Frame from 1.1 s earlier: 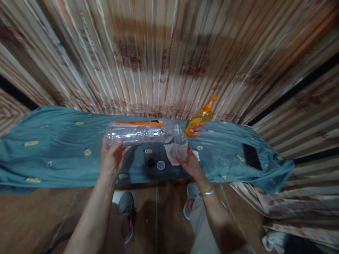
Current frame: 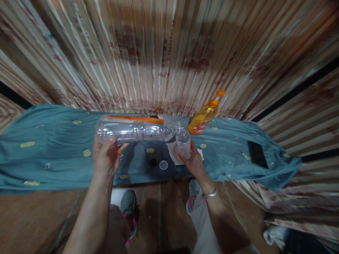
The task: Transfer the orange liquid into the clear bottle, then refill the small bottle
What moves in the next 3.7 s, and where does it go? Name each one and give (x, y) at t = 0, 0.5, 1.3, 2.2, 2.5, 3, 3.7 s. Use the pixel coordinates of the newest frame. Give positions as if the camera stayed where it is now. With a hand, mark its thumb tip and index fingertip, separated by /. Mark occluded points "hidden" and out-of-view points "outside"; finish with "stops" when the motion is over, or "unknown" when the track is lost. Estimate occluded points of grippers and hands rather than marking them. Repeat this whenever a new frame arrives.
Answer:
left hand: (117, 135)/(108, 127) (116, 136)/(107, 126) (116, 136)/(105, 127) (117, 136)/(103, 124) (117, 136)/(103, 124) (118, 135)/(105, 124) (117, 136)/(102, 123)

